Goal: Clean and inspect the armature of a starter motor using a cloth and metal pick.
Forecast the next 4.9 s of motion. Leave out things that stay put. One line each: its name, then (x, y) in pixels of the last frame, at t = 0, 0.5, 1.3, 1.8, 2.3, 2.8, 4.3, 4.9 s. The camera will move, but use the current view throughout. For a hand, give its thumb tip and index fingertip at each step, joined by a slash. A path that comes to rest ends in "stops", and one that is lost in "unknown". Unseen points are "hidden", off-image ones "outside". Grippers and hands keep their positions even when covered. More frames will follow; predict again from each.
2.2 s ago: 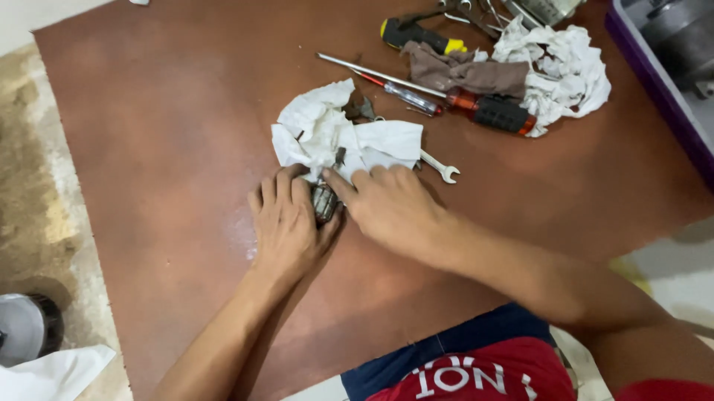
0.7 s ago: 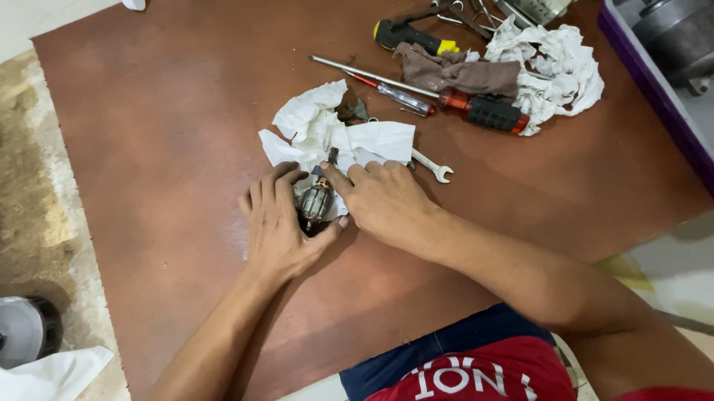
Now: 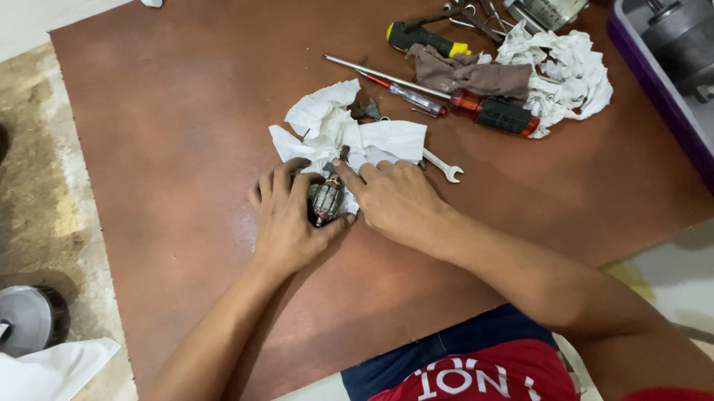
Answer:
starter motor armature: (328, 196) (326, 195) (281, 176) (233, 172) (314, 190) (329, 193) stops
torn white paper towel: (344, 137) (342, 137) (337, 152) (337, 153) (335, 150) (335, 145) (337, 137) (340, 139)
small dark sandpaper strip: (329, 167) (326, 170) (335, 149) (338, 154) (351, 117) (353, 115) (337, 173) (333, 171)
left hand: (346, 221)/(320, 183) (345, 209)/(322, 182) (267, 157)/(297, 172) (203, 147)/(239, 175) (315, 192)/(310, 203) (336, 211)/(320, 186) (343, 193)/(309, 197) (341, 194)/(311, 198)
right hand: (364, 191)/(338, 165) (359, 190)/(336, 171) (368, 166)/(343, 142) (367, 167)/(347, 149) (382, 144)/(360, 115) (384, 139)/(363, 116) (367, 195)/(343, 174) (365, 191)/(343, 166)

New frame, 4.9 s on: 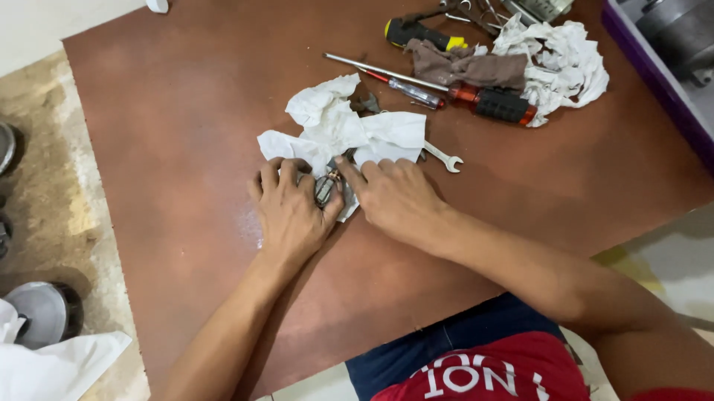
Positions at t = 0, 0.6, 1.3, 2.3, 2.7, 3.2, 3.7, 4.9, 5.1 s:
starter motor armature: (326, 188) (326, 185) (329, 175) (332, 176) (338, 180) (338, 180) (339, 180) (349, 187) (350, 187)
torn white paper towel: (338, 134) (339, 134) (336, 133) (333, 118) (337, 117) (341, 121) stops
small dark sandpaper strip: (332, 165) (334, 162) (342, 157) (339, 143) (343, 147) (345, 150) (345, 150) stops
left hand: (340, 188)/(313, 193) (342, 183)/(315, 191) (340, 173)/(320, 186) (346, 178)/(323, 185) (354, 185)/(325, 184) (354, 182)/(326, 183) (355, 183)/(326, 184) (356, 200)/(334, 182) (361, 200)/(333, 182)
right hand: (363, 184)/(341, 161) (360, 177)/(343, 164) (367, 164)/(345, 152) (354, 168)/(343, 149) (361, 178)/(347, 154) (369, 183)/(352, 159) (371, 180)/(352, 158) (378, 186)/(359, 158) (380, 193)/(357, 161)

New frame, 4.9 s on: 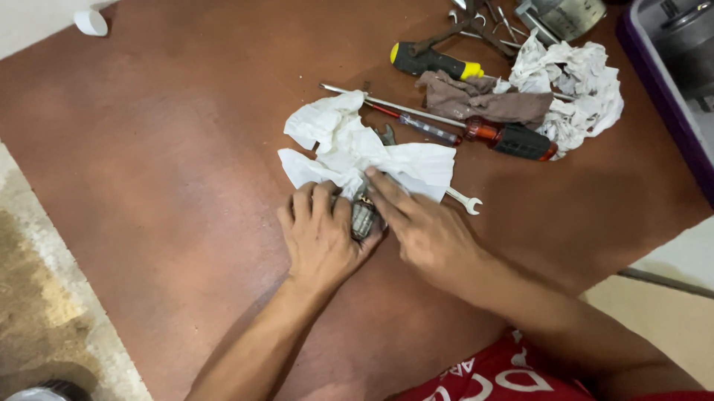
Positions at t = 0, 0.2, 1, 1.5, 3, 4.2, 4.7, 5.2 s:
right hand: (401, 220)/(377, 191) (404, 228)/(376, 195) (403, 223)/(377, 192) (401, 210)/(374, 182) (403, 213)/(372, 182) (402, 218)/(369, 178) (400, 219)/(373, 184) (402, 222)/(375, 188)

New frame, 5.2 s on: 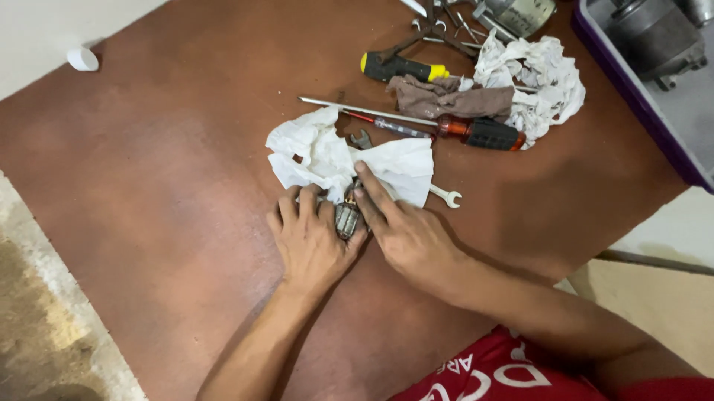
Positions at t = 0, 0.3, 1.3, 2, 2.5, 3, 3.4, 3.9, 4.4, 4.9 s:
starter motor armature: (347, 216) (347, 217) (349, 218) (354, 220) (354, 221) (355, 220) (356, 221) (358, 222) (357, 222) (363, 226)
small dark sandpaper strip: (357, 187) (355, 189) (353, 189) hidden hidden hidden hidden hidden (370, 189) (375, 193)
left hand: (361, 230)/(332, 217) (360, 231)/(332, 217) (360, 231)/(332, 217) (362, 224)/(335, 217) (362, 226)/(336, 217) (363, 223)/(336, 215) (365, 222)/(336, 216) (365, 227)/(339, 216) (365, 218)/(334, 213) (388, 240)/(343, 215)
right hand: (387, 220)/(358, 188) (390, 223)/(357, 191) (393, 217)/(358, 186) (388, 226)/(360, 196) (385, 222)/(362, 194) (382, 222)/(361, 192) (383, 212)/(362, 186) (382, 210)/(362, 187) (407, 211)/(372, 183) (405, 221)/(375, 196)

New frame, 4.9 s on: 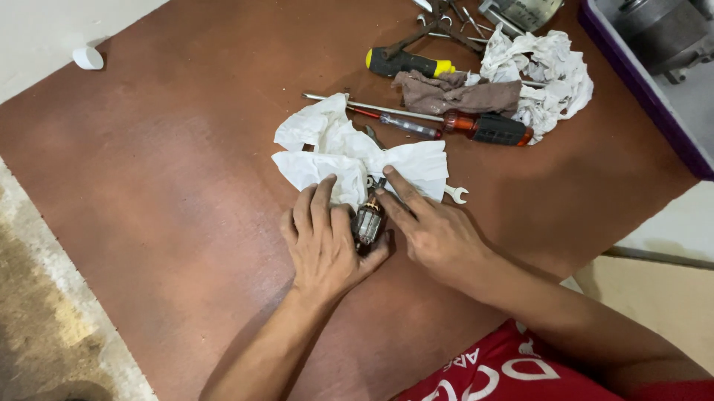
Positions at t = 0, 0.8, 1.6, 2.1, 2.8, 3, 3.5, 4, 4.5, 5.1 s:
left hand: (393, 234)/(347, 209) (377, 227)/(359, 208) (379, 227)/(357, 210) (380, 231)/(358, 210) (381, 227)/(358, 210) (379, 232)/(360, 209) (387, 229)/(360, 204) (386, 232)/(364, 205) (379, 229)/(363, 208) (382, 228)/(362, 207)
right hand: (410, 215)/(379, 190) (412, 221)/(383, 198) (405, 216)/(379, 188) (402, 209)/(380, 188) (415, 208)/(391, 181) (410, 222)/(384, 196) (409, 218)/(382, 192) (412, 233)/(385, 200) (407, 224)/(383, 194) (407, 214)/(384, 190)

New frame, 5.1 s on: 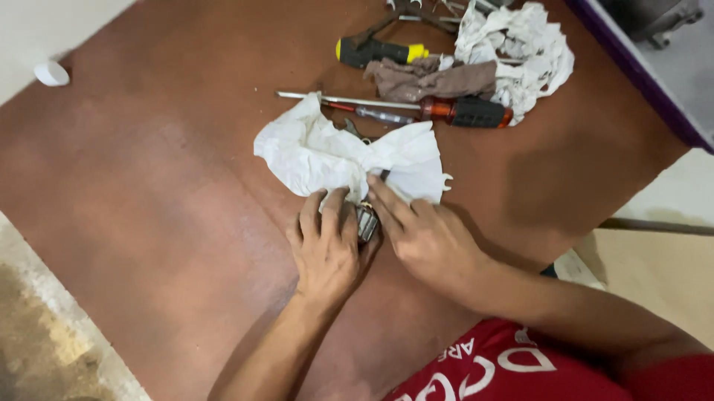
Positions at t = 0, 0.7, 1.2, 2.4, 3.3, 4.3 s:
starter motor armature: (366, 222) (369, 217) (367, 219) (367, 217) (366, 218) (340, 212)
small dark sandpaper strip: hidden (378, 184) hidden hidden (364, 190) (388, 171)
left hand: (373, 221)/(352, 201) (376, 224)/(355, 203) (374, 225)/(353, 200) (375, 223)/(354, 201) (374, 224)/(353, 201) (336, 213)/(348, 223)
right hand: (397, 206)/(372, 183) (409, 206)/(382, 178) (401, 208)/(370, 182) (393, 206)/(372, 181) (402, 207)/(371, 179) (405, 204)/(394, 179)

